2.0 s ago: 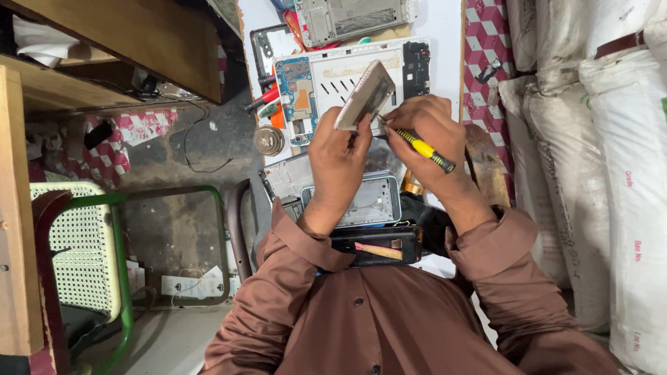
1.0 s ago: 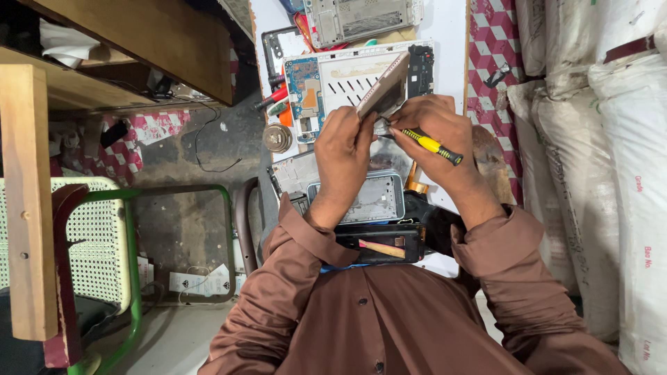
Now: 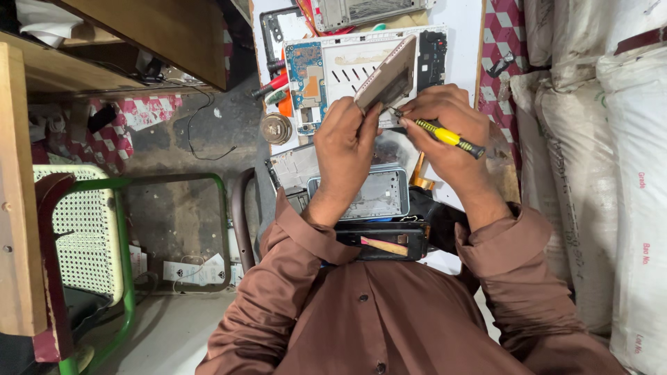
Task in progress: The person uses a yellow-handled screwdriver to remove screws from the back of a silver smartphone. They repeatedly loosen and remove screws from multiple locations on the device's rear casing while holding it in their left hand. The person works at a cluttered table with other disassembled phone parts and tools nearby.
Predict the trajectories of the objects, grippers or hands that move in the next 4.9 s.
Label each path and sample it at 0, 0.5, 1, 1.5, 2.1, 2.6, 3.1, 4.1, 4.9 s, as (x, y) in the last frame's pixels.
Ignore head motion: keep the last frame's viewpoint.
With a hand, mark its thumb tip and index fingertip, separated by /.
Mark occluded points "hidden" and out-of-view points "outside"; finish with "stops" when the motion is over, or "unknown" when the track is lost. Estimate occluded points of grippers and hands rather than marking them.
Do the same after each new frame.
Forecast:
silver smartphone: (389, 76) (388, 79) (395, 78) (396, 80) (399, 83) (395, 80) (392, 78) (375, 78) (370, 80)
yellow and black screwdriver: (440, 132) (437, 137) (435, 140) (433, 141) (435, 139) (433, 140) (430, 142) (422, 150) (429, 146)
right hand: (399, 121)/(410, 115) (400, 123)/(409, 118) (392, 129)/(402, 125) (396, 129)/(405, 123) (396, 126)/(405, 122) (394, 128)/(404, 124) (391, 129)/(400, 123) (389, 138)/(395, 132) (394, 134)/(402, 128)

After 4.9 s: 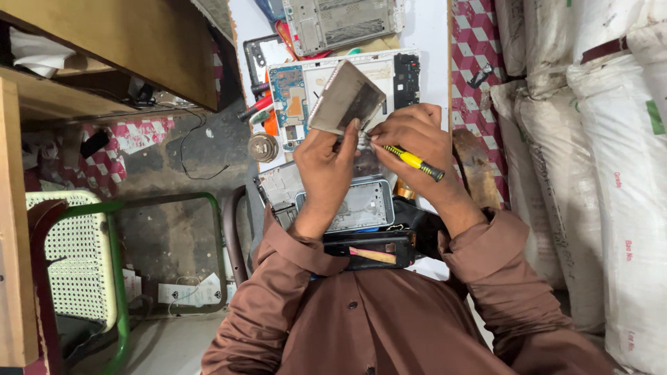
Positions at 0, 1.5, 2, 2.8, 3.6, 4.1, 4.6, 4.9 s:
silver smartphone: (348, 99) (348, 102) (347, 103) (362, 111) (363, 104) (364, 99) (367, 98) (362, 98)
yellow and black screwdriver: (407, 158) (406, 157) (410, 155) (416, 155) (410, 154) (410, 155) (413, 153) (420, 150)
right hand: (374, 148)/(380, 142) (372, 149)/(379, 142) (374, 146)/(381, 140) (380, 138)/(390, 135) (379, 139)/(386, 136) (376, 140)/(383, 139) (378, 139)/(387, 138) (384, 134)/(393, 133)

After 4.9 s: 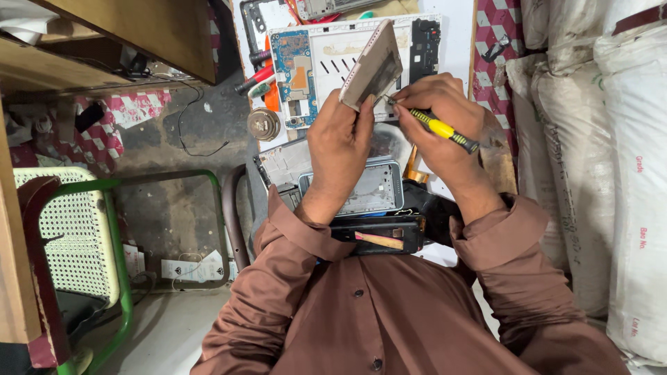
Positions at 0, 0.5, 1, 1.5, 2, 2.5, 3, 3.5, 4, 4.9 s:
silver smartphone: (372, 67) (372, 65) (372, 63) (373, 64) (372, 67) (374, 68) (376, 68) (372, 65) (364, 65) (358, 73)
yellow and black screwdriver: (435, 125) (425, 132) (428, 128) (428, 128) (423, 129) (422, 130) (427, 127) (424, 128) (426, 129) (417, 138)
left hand: (371, 102)/(366, 98) (370, 101)/(364, 103) (369, 99)/(363, 105) (370, 100)/(364, 104) (369, 101)/(363, 104) (371, 100)/(361, 110) (371, 102)/(364, 107) (369, 99)/(363, 105) (367, 100)/(364, 102) (367, 103)/(365, 108)
right hand: (395, 107)/(406, 106) (386, 117)/(396, 115) (392, 112)/(401, 109) (391, 111)/(399, 109) (387, 113)/(396, 112) (388, 114)/(397, 110) (392, 109)/(401, 107) (389, 111)/(398, 108) (384, 120)/(394, 114) (383, 123)/(393, 120)

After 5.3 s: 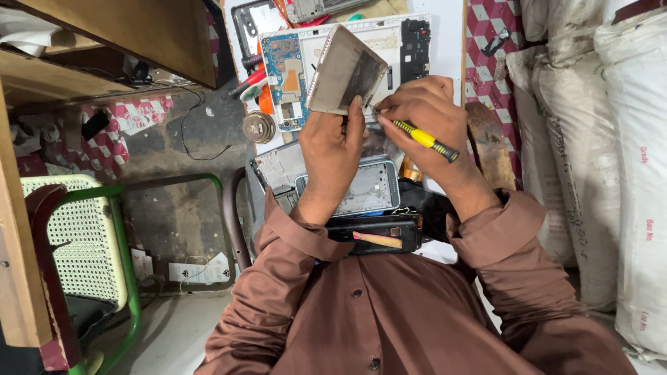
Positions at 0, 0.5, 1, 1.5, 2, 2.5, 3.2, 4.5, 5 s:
silver smartphone: (348, 72) (348, 69) (349, 69) (352, 67) (351, 68) (349, 69) (372, 88) (362, 80) (368, 66)
yellow and black screwdriver: (417, 134) (475, 115) (475, 113) (474, 110) (480, 109) (454, 108) (415, 135) stops
left hand: (359, 103)/(356, 106) (359, 100)/(354, 104) (360, 102)/(355, 104) (363, 100)/(357, 103) (361, 101)/(356, 103) (361, 101)/(354, 100) (372, 105)/(364, 95) (375, 83)/(375, 45) (373, 89)/(378, 80)
right hand: (379, 118)/(389, 117) (494, 104)/(434, 92) (473, 85)/(437, 81) (488, 90)/(433, 83) (488, 92)/(436, 95) (422, 99)/(420, 83) (383, 128)/(387, 117) (385, 124)/(391, 117) (387, 119)/(392, 114)

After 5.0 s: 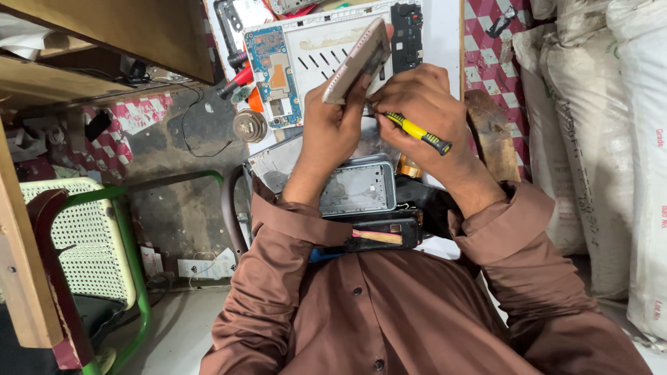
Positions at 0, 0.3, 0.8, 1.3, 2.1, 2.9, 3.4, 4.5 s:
silver smartphone: (359, 63) (357, 64) (359, 67) (359, 68) (359, 69) (358, 72) (356, 71) (360, 76)
left hand: (365, 85)/(369, 76) (363, 84)/(366, 73) (364, 84)/(366, 55) (365, 85)/(368, 66) (362, 84)/(366, 56) (361, 85)/(368, 47) (361, 85)/(365, 55) (364, 91)/(367, 58)

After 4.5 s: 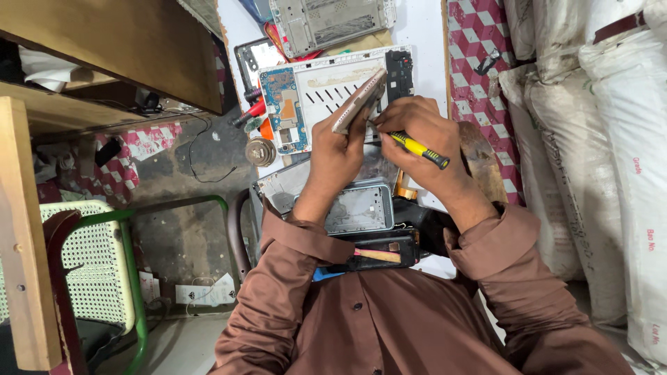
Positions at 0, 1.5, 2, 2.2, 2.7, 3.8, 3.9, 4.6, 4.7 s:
silver smartphone: (361, 102) (359, 101) (359, 102) (359, 98) (353, 91) (352, 95) (348, 92) (348, 89) (349, 86)
left hand: (364, 116)/(367, 87) (362, 113)/(366, 85) (362, 113)/(365, 86) (363, 114)/(365, 99) (363, 110)/(364, 110) (361, 111)/(363, 106) (358, 111)/(362, 99) (360, 109)/(359, 100) (358, 109)/(353, 98)

